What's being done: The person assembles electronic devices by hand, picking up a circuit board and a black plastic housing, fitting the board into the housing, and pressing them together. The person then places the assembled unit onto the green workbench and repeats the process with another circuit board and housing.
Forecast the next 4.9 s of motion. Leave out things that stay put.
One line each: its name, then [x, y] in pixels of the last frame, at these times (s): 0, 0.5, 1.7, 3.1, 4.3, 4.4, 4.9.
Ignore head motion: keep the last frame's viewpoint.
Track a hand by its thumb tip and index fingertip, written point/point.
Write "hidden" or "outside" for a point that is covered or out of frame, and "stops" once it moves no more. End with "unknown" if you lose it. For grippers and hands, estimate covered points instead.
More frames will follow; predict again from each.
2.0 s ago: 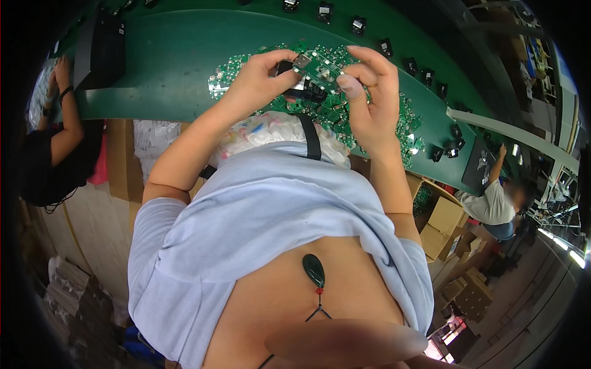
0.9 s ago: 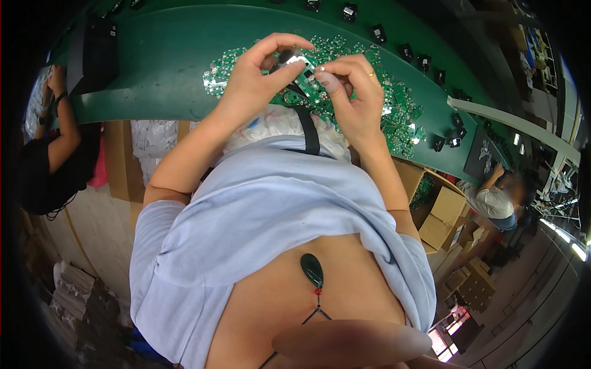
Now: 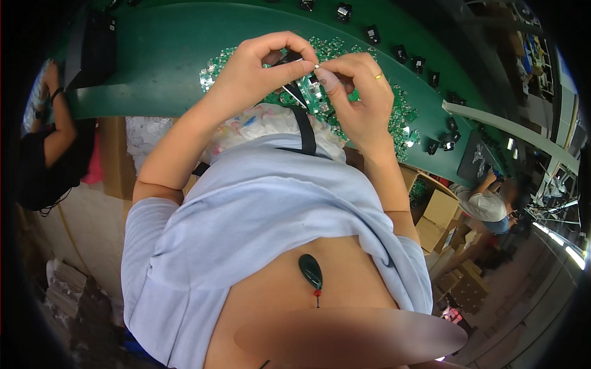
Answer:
green circuit board: [311, 85] [308, 70] [302, 57] [302, 70] [303, 52] [304, 50] [310, 59]
black plastic housing: [292, 76] [284, 61] [290, 48] [291, 45] [295, 41] [294, 38] [284, 49]
left hand: [305, 66]/[308, 59] [304, 73]/[313, 50] [299, 59]/[313, 28] [297, 54]/[315, 38] [300, 50]/[311, 22] [298, 48]/[311, 21] [308, 52]/[308, 33]
right hand: [321, 74]/[329, 71] [327, 64]/[333, 61] [325, 85]/[318, 74] [320, 72]/[323, 67] [323, 71]/[321, 66] [322, 71]/[318, 65] [322, 59]/[328, 54]

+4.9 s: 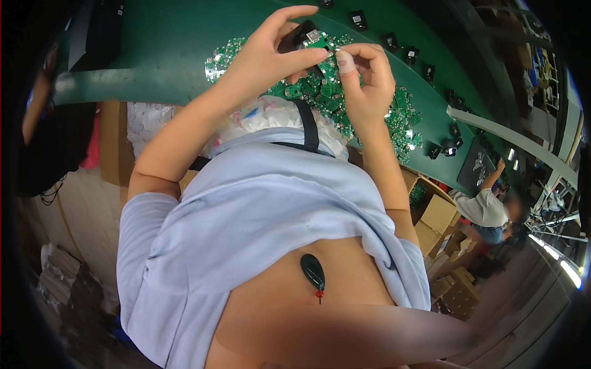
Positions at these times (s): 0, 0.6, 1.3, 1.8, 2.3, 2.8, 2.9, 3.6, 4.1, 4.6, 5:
green circuit board: [324, 54] [314, 77] [292, 58] [227, 4] outside [335, 19] [390, 62] [423, 130] [399, 86] [363, 37] [377, 46]
black plastic housing: [298, 41] [299, 58] [285, 67] [224, 4] outside [333, 16] [389, 60] [422, 128] [398, 84] [361, 36] [375, 45]
black plastic housing: hidden hidden outside outside outside [358, 15] [419, 65] [446, 137] hidden hidden hidden
black plastic housing: hidden hidden outside outside outside [372, 21] [426, 71] [445, 138] hidden hidden hidden
black plastic housing: hidden hidden outside outside outside [385, 27] [432, 78] [446, 139] hidden hidden hidden
black plastic housing: [358, 20] [358, 20] [358, 20] [357, 8] outside [398, 33] [443, 88] [457, 145] hidden hidden hidden
black plastic housing: [391, 42] [391, 42] [391, 42] [391, 42] [391, 42] [391, 42] [391, 42] [391, 42] [380, 26] [427, 55] [434, 58]
black plastic housing: [411, 56] [411, 56] [411, 56] [411, 56] [411, 56] [411, 56] [411, 56] [411, 56] [411, 56] [440, 60] [447, 62]
black plastic housing: [429, 73] [429, 73] [429, 73] [429, 73] [429, 73] [429, 73] [429, 73] [429, 73] [429, 73] [453, 68] [461, 68]
black plastic housing: hidden hidden hidden hidden hidden [452, 94] [452, 94] [452, 94] [441, 82] [403, 46] [401, 42]
left hand: [324, 46]/[324, 26] [302, 71]/[310, 47] [291, 41]/[288, 50] outside outside [359, 13]/[360, 9] [413, 64]/[414, 57] [438, 131]/[433, 107] [341, 15]/[354, 3] [373, 34]/[371, 23] [388, 42]/[387, 30]
right hand: [336, 55]/[342, 50] [331, 66]/[330, 65] [290, 69]/[295, 65] [350, 24]/[370, 16] outside [366, 23]/[378, 26] [418, 74]/[424, 76] [436, 136]/[449, 134] [427, 82]/[442, 77] [395, 41]/[402, 41] [393, 39]/[399, 37]

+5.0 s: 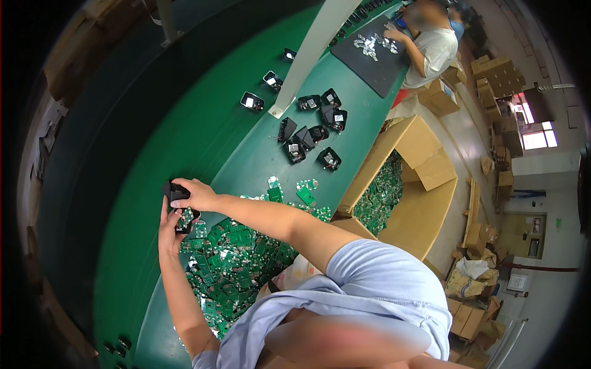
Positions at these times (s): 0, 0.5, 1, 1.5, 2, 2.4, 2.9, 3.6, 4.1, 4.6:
green circuit board: [185, 220] [250, 185] [294, 152] [292, 176] [303, 209] [301, 231] [288, 235] [302, 254] [304, 255] [312, 264]
black plastic housing: [185, 222] [247, 186] [290, 156] [283, 179] [309, 226] [302, 240] [280, 248] [285, 265] [293, 279] [286, 276]
black plastic housing: [179, 207] [250, 164] [302, 130] hidden hidden hidden hidden hidden hidden hidden
black plastic housing: [177, 200] [253, 155] [305, 122] hidden hidden hidden hidden hidden hidden hidden
black plastic housing: [176, 194] [254, 148] [305, 116] hidden hidden hidden hidden hidden hidden hidden
black plastic housing: [177, 188] [248, 145] [296, 113] hidden hidden hidden hidden hidden hidden hidden
left hand: [179, 210]/[166, 195] [250, 168]/[233, 150] [298, 138]/[278, 125] [285, 155]/[280, 148] [288, 222]/[294, 205] [303, 244]/[290, 224] [292, 245]/[271, 230] [295, 256]/[290, 241] [305, 262]/[298, 257] [303, 263]/[294, 252]
right hand: [173, 207]/[173, 180] [243, 162]/[248, 139] [292, 129]/[296, 113] [307, 168]/[300, 148] [308, 186]/[298, 181] [303, 217]/[289, 212] [305, 229]/[302, 217] [308, 249]/[305, 243] [311, 245]/[312, 244] [316, 250]/[317, 251]

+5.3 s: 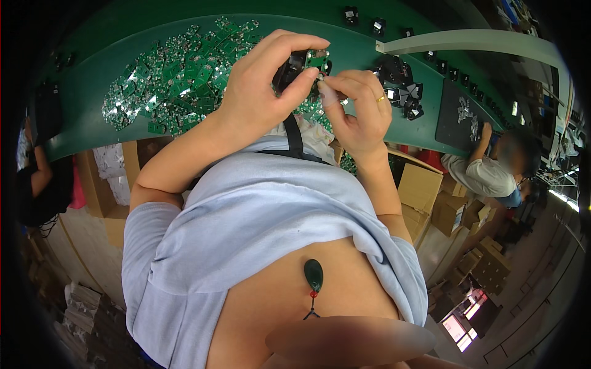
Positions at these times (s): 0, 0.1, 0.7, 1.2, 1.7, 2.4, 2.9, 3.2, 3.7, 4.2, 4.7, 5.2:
green circuit board: [317, 68] [315, 68] [309, 67] [307, 60] [310, 60] [343, 66] [314, 88] [316, 81] [314, 82] [337, 71] [326, 51] [318, 43]
black plastic housing: [294, 72] [293, 72] [292, 74] [293, 74] [296, 73] [305, 70] [300, 80] [304, 63] [308, 63] [318, 71] [318, 62] [312, 53]
left hand: [312, 69]/[324, 44] [312, 68]/[323, 43] [311, 70]/[326, 46] [310, 68]/[325, 49] [315, 68]/[328, 49] [296, 76]/[315, 43] [305, 75]/[312, 62] [309, 69]/[309, 47] [311, 67]/[313, 56] [309, 74]/[311, 53] [314, 74]/[310, 47] [305, 61]/[302, 38]

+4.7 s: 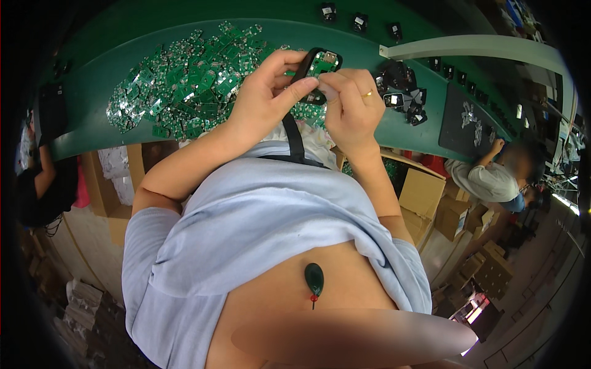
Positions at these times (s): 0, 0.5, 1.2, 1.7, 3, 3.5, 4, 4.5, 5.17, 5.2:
green circuit board: [322, 68] [315, 60] [309, 19] outside outside stops
black plastic housing: [318, 74] [312, 65] [301, 34] outside outside stops
black plastic housing: [328, 13] [328, 13] [328, 13] [305, 14] [302, 71] [300, 78] [301, 80] [306, 82] [310, 77] [311, 77]
green circuit board: hidden hidden hidden hidden [327, 80] [340, 80] [329, 84] [320, 86] [326, 90] [326, 90]
left hand: [316, 83]/[311, 55] [306, 70]/[303, 47] [289, 43]/[287, 38] outside [293, 66]/[299, 70] [293, 73]/[306, 55] [296, 75]/[304, 62] [315, 82]/[315, 67] [316, 79]/[326, 65] [318, 80]/[328, 69]
right hand: [326, 82]/[327, 78] [317, 87]/[339, 61] [305, 43]/[315, 34] [306, 25]/[308, 15] [327, 81]/[328, 72] [348, 84]/[341, 73] [337, 87]/[333, 80] [330, 88]/[336, 81] [333, 88]/[337, 84] [337, 87]/[339, 84]

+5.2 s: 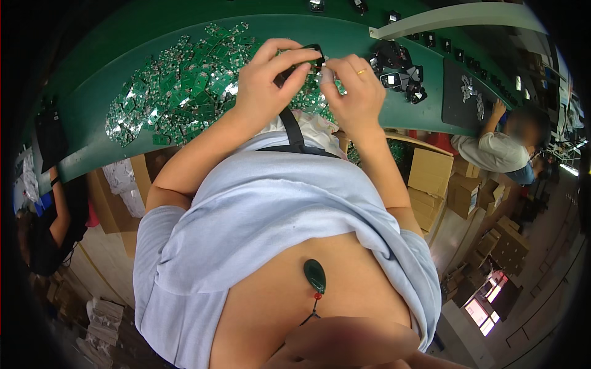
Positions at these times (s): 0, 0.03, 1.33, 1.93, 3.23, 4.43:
black plastic housing: [301, 64] [302, 64] [294, 64] [295, 59] [305, 52] [318, 51]
green circuit board: [319, 76] [318, 76] [307, 65] [308, 63] [312, 56] [317, 55]
left hand: [307, 65]/[314, 50] [309, 66]/[317, 53] [304, 63]/[304, 43] [304, 58]/[303, 39] [307, 62]/[306, 39] [309, 54]/[308, 43]
right hand: [326, 72]/[329, 68] [329, 71]/[331, 67] [320, 86]/[316, 77] [322, 83]/[325, 75] [315, 69]/[333, 47] [324, 60]/[325, 54]

